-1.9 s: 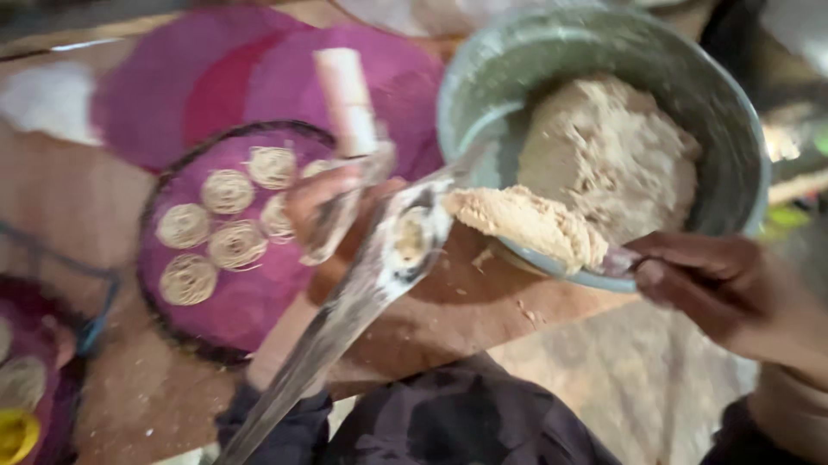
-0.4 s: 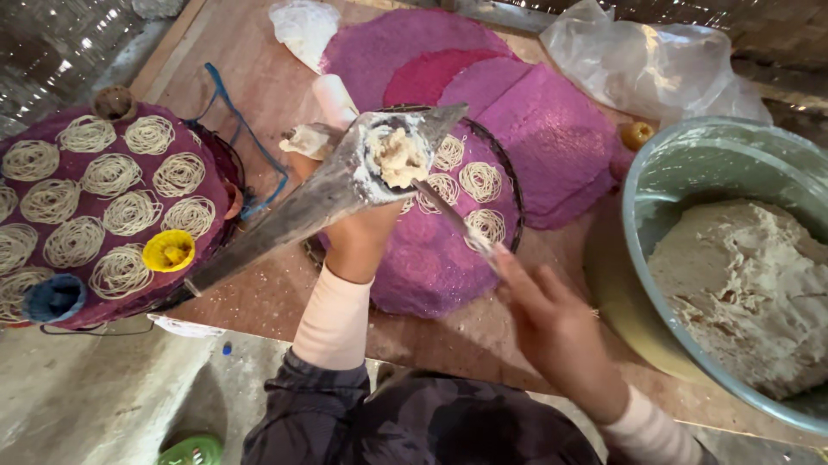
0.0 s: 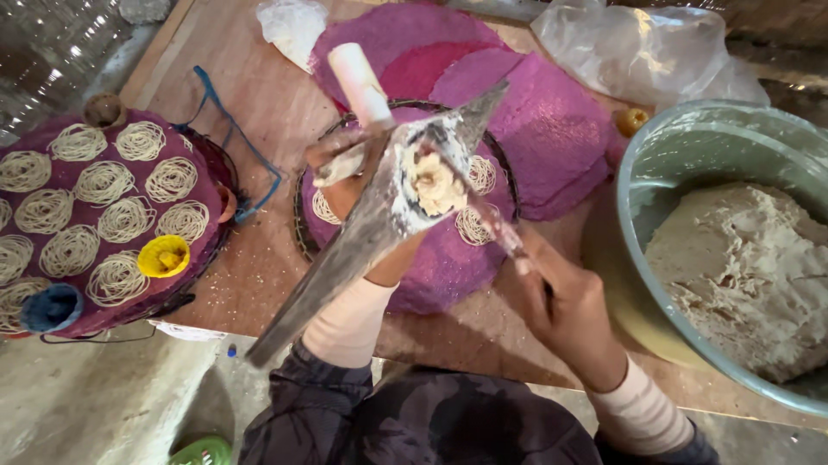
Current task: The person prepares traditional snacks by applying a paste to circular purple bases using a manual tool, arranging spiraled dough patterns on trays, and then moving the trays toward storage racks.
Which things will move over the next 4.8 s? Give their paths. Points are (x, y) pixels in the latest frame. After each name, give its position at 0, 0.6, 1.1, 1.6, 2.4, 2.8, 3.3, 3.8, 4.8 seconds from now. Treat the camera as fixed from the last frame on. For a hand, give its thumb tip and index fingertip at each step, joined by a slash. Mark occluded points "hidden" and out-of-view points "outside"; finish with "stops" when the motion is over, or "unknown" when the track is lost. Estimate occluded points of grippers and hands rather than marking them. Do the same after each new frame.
dark wooden dough press with barrel: (420, 183) (287, 167) (335, 189) (393, 288) (420, 219) (452, 212) (441, 232) (430, 225) (451, 226)
light wooden press handle with white plunger: (362, 145) (428, 205) (477, 251) (452, 227) (464, 182) (475, 165) (449, 201) (437, 193) (459, 197)
long knife with wooden handle: (507, 239) (747, 316) stops
left hand: (441, 167)/(430, 138) (351, 147)/(332, 115) (387, 193)/(380, 167) (427, 302)/(412, 270) (455, 232)/(438, 197) (287, 173)/(340, 143) (304, 188)/(313, 193) (281, 187)/(312, 189) (308, 182)/(323, 189)
right hand: (525, 259)/(517, 227) (731, 304)/(732, 297) (517, 263)/(441, 282) (458, 304)/(482, 205) (511, 229)/(475, 211) (550, 175)/(540, 213) (515, 201)/(520, 223) (515, 192)/(529, 212) (515, 203)/(546, 212)

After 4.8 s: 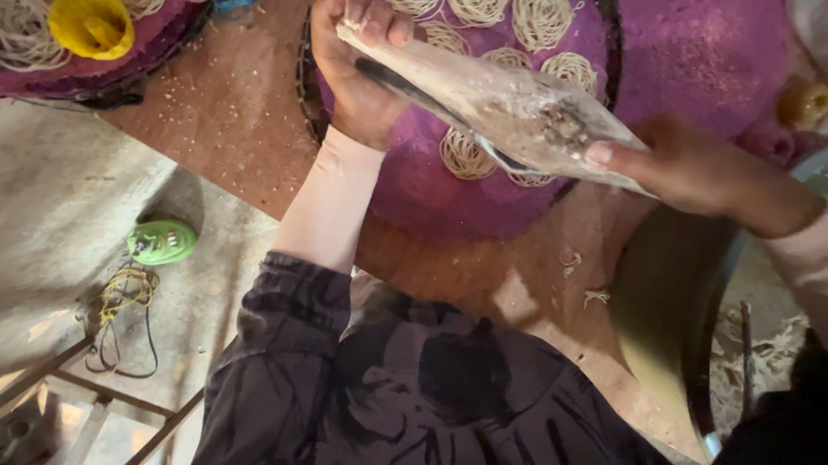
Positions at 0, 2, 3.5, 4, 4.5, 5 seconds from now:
dark wooden dough press with barrel: (498, 152) (430, 123) (385, 138) (415, 121) (409, 106) (415, 49)
light wooden press handle with white plunger: (530, 119) (471, 74) (399, 95) (437, 80) (442, 71) (456, 26)
right hand: (595, 156)/(620, 180) (547, 85)/(527, 141) (484, 111)/(529, 145) (510, 110)/(543, 114) (513, 97)/(529, 95) (529, 67)/(547, 82)

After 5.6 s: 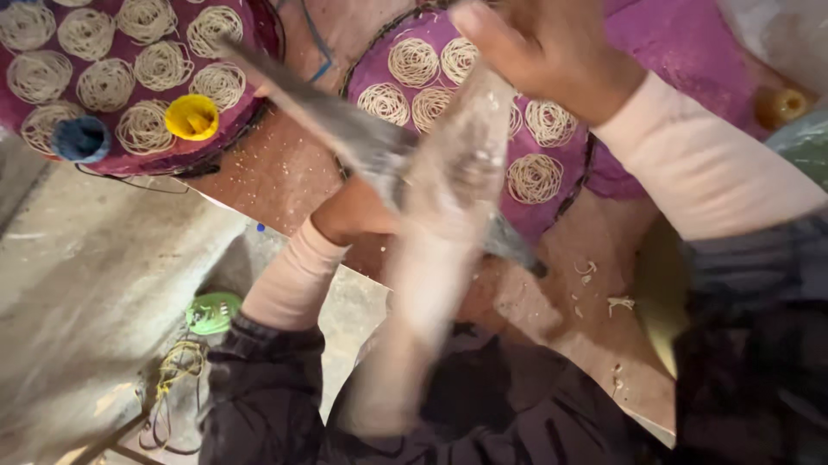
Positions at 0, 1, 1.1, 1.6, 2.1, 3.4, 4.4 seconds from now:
dark wooden dough press with barrel: (395, 168) (440, 207) (460, 219) (350, 144) (358, 156) (540, 199) (543, 230)
light wooden press handle with white plunger: (453, 181) (570, 173) (622, 162) (503, 158) (455, 177) (552, 139) (585, 147)
long knife with wooden handle: hidden hidden hidden (814, 422) (814, 422) (814, 422) outside
left hand: (447, 163)/(463, 118) (438, 251)/(451, 225) (460, 248)/(471, 220) (434, 116)/(425, 88) (408, 136)/(408, 119) (536, 170)/(531, 163) (545, 135)/(532, 126)
right hand: (454, 24)/(483, 30) (527, 187)/(538, 151) (615, 137)/(637, 108) (586, 198)/(584, 176) (519, 208)/(508, 184) (568, 258)/(587, 228) (770, 354)/(769, 358)

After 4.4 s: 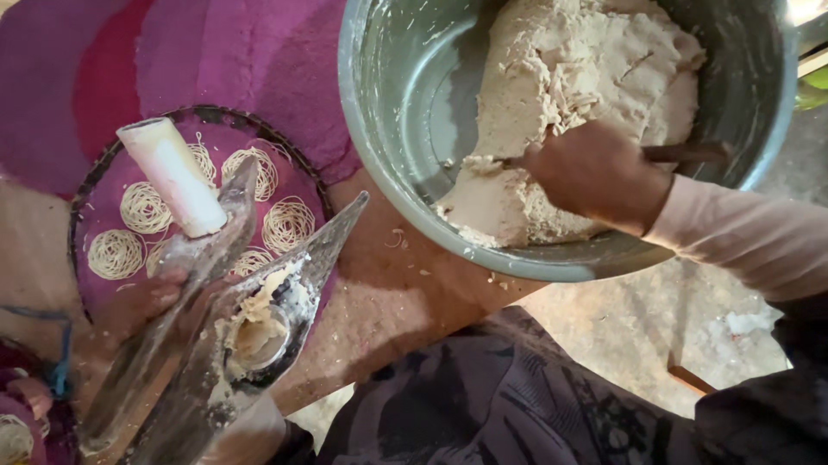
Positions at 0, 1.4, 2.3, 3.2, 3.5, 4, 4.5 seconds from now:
dark wooden dough press with barrel: (256, 333) (184, 287) (456, 98) (543, 122) outside outside outside
light wooden press handle with white plunger: (207, 252) (80, 249) (388, 16) (493, 24) outside outside (235, 369)
long knife with wooden handle: (608, 156) (355, 376) (726, 243) outside outside (664, 208) (691, 268)
left hand: (135, 314)/(138, 301) (179, 249)/(105, 250) (481, 32)/(441, 14) (557, 32)/(538, 29) outside outside (54, 364)/outside
right hand: (550, 168)/(556, 168) (417, 322)/(403, 294) (701, 200)/(696, 188) (675, 176)/(675, 149) (775, 150)/(785, 124) (645, 195)/(643, 167) (332, 294)/(298, 297)

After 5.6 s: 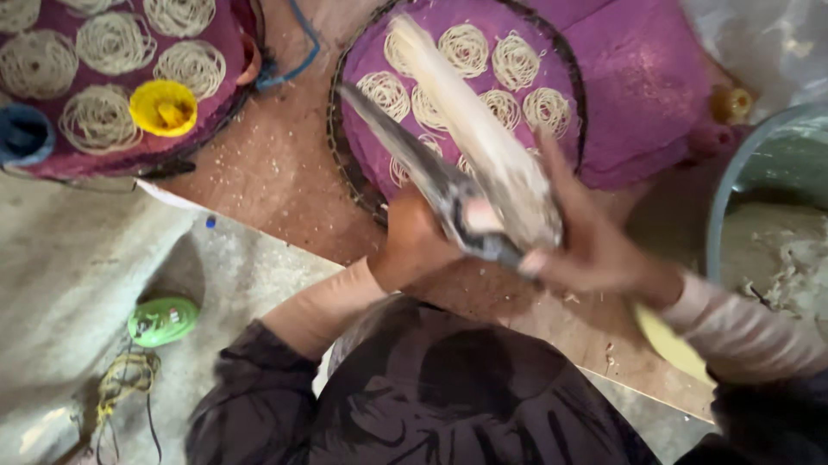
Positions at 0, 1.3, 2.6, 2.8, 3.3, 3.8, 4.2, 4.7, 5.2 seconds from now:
dark wooden dough press with barrel: (463, 213) (474, 213) (431, 208) (483, 217) (427, 180) (455, 174) (527, 145) (534, 140) (490, 177)
light wooden press handle with white plunger: (507, 174) (485, 178) (491, 186) (509, 184) (502, 167) (508, 153) (571, 109) (585, 107) (524, 134)
left hand: (499, 231)/(478, 190) (298, 175)/(312, 186) (288, 166)/(326, 166) (383, 157)/(402, 129) (464, 192)/(470, 172) (433, 190)/(423, 184) (356, 185)/(319, 176) (322, 125)/(295, 101) unknown
right hand: (524, 262)/(535, 155) (555, 169)/(562, 192) (562, 191)/(576, 188) (578, 197)/(575, 194) (574, 184)/(573, 189) (583, 176)/(571, 176) (629, 150)/(601, 169) (644, 148)/(609, 168) (594, 148)/(556, 179)

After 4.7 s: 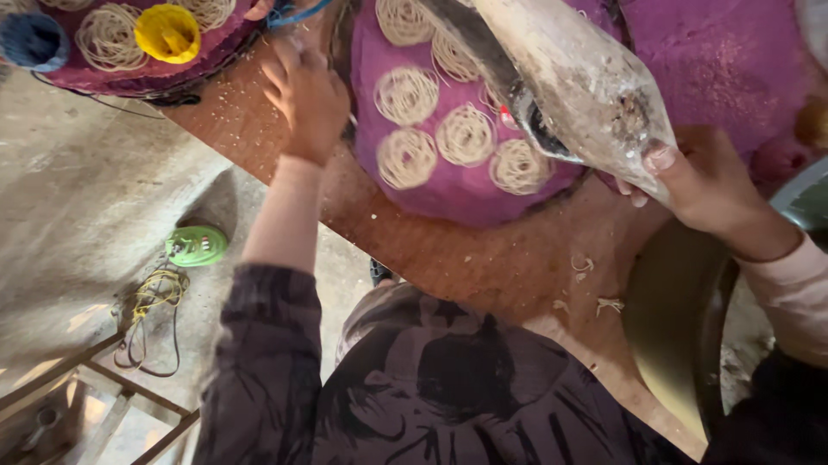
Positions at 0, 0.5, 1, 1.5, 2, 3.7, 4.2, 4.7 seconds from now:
dark wooden dough press with barrel: (533, 123) (486, 158) (465, 202) (457, 211) (421, 196) hidden hidden hidden
light wooden press handle with white plunger: (598, 93) (530, 117) (486, 167) (476, 173) (458, 163) (544, 114) hidden hidden
right hand: (649, 150)/(618, 169) (599, 143)/(561, 174) (556, 174)/(565, 203) (551, 182)/(586, 214) (543, 181)/(573, 197) (616, 157)/(633, 166) unknown

